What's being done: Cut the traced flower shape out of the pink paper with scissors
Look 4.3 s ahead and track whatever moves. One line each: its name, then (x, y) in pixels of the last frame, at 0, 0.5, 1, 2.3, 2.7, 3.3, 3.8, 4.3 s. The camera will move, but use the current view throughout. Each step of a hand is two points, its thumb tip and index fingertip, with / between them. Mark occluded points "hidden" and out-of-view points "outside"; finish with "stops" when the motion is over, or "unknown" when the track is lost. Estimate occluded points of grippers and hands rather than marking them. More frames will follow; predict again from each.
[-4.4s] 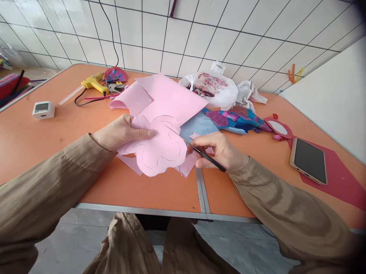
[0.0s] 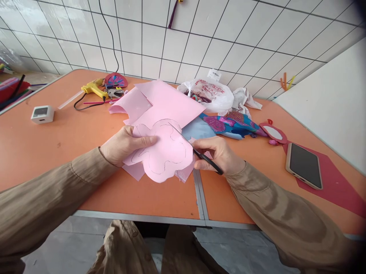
pink paper flower cutout: (164, 151) (169, 150) (170, 150) (173, 164) (173, 166) (172, 168) (178, 144) (170, 149)
black-handled scissors: (194, 150) (196, 145) (197, 139) (208, 127) (199, 136) (193, 142) (210, 127) (202, 134)
left hand: (165, 138)/(161, 138) (165, 138)/(163, 141) (166, 139)/(165, 145) (174, 152)/(170, 157) (175, 153)/(171, 159) (176, 159)/(168, 161) (162, 140)/(175, 146) (173, 142)/(174, 129)

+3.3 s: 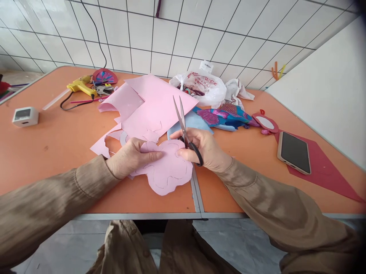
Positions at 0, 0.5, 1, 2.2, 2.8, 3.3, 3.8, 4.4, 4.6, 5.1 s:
pink paper flower cutout: (166, 164) (171, 140) (162, 145) (154, 139) (154, 139) (153, 139) (153, 139) (152, 139) stops
black-handled scissors: (186, 137) (202, 120) (195, 128) (192, 138) (191, 139) stops
left hand: (169, 155)/(162, 158) (151, 137)/(168, 142) (164, 138)/(166, 125) (154, 131)/(156, 117) (155, 132)/(159, 119) (153, 132)/(156, 123) (152, 133)/(156, 122) (152, 132)/(157, 122) (152, 131)/(157, 116) (153, 132)/(158, 118)
right hand: (174, 156)/(172, 142) (185, 135)/(185, 122) (175, 139)/(177, 127) (190, 149)/(177, 143) (189, 150)/(178, 144) (187, 152)/(178, 145) (186, 152)/(176, 145) (184, 153)/(178, 147) (184, 154)/(177, 147) (182, 157)/(178, 148)

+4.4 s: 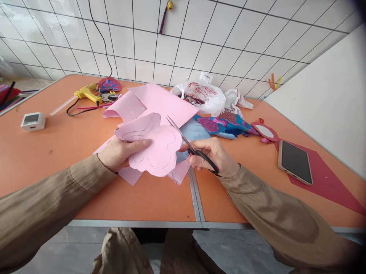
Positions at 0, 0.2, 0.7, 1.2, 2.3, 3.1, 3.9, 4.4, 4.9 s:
pink paper flower cutout: (154, 145) (152, 145) (151, 145) (149, 144) (144, 147) (141, 149) (137, 153) stops
black-handled scissors: (190, 147) (189, 147) (189, 147) (188, 148) (186, 152) (186, 156) (188, 162) stops
left hand: (154, 139)/(159, 129) (154, 139)/(159, 124) (155, 139)/(160, 126) (152, 140)/(155, 131) (146, 142)/(151, 133) (141, 144)/(145, 140) (140, 150)/(142, 145) stops
right hand: (185, 160)/(178, 154) (185, 162)/(178, 154) (183, 164)/(178, 155) (181, 167)/(179, 157) (182, 172)/(180, 163) (182, 176)/(180, 166) (182, 181)/(181, 170) stops

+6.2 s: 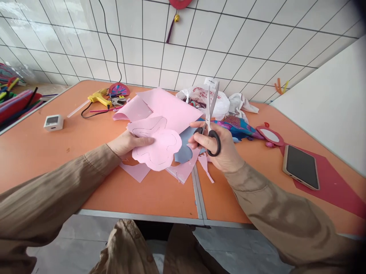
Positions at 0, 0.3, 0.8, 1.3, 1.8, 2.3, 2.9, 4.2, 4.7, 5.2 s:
pink paper flower cutout: (157, 143) (162, 146) (163, 145) (166, 152) (167, 155) (168, 155) (173, 142) (177, 145) (177, 153) (178, 141)
black-handled scissors: (208, 124) (205, 123) (201, 128) (193, 134) (189, 133) (189, 133) (186, 128) (189, 127) (201, 122) (205, 123)
left hand: (157, 140)/(162, 131) (164, 143)/(169, 132) (164, 141)/(168, 128) (167, 147)/(173, 138) (169, 150)/(172, 144) (169, 141)/(172, 136) (175, 128)/(172, 130) (177, 131)/(174, 135) (183, 140)/(180, 138) (176, 126)/(177, 136)
right hand: (188, 136)/(189, 127) (192, 131)/(188, 127) (187, 139)/(184, 131) (180, 147)/(179, 135) (177, 149)/(176, 137) (179, 145)/(176, 137) (185, 147)/(175, 142) (179, 145)/(182, 145) (187, 136)/(186, 123) (190, 133)/(192, 123)

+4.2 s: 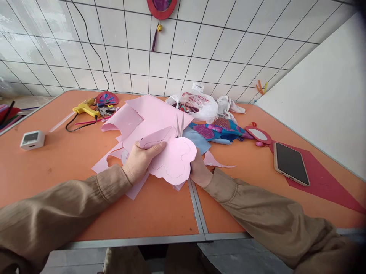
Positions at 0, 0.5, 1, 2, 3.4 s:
pink paper flower cutout: (170, 155) (170, 164) (171, 151) (171, 147) (159, 133)
black-handled scissors: (181, 135) (193, 131) (198, 131) (199, 135) (188, 138)
left hand: (169, 141)/(166, 145) (175, 150)/(173, 148) (167, 137)/(169, 146) (173, 151)/(173, 144) (158, 135)/(156, 130)
right hand: (172, 155)/(175, 155) (180, 145)/(178, 132) (182, 141)/(184, 130) (181, 142)/(183, 134) (176, 144)/(183, 134)

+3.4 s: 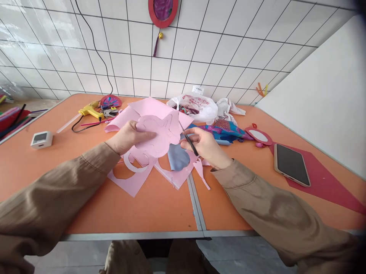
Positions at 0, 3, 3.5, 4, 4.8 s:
pink paper flower cutout: (160, 133) hidden (161, 141) (170, 136) (176, 117)
black-handled scissors: (186, 138) (159, 158) (158, 153) stops
right hand: (175, 145)/(183, 135) (165, 162)/(169, 162) (185, 115)/(179, 127) unknown

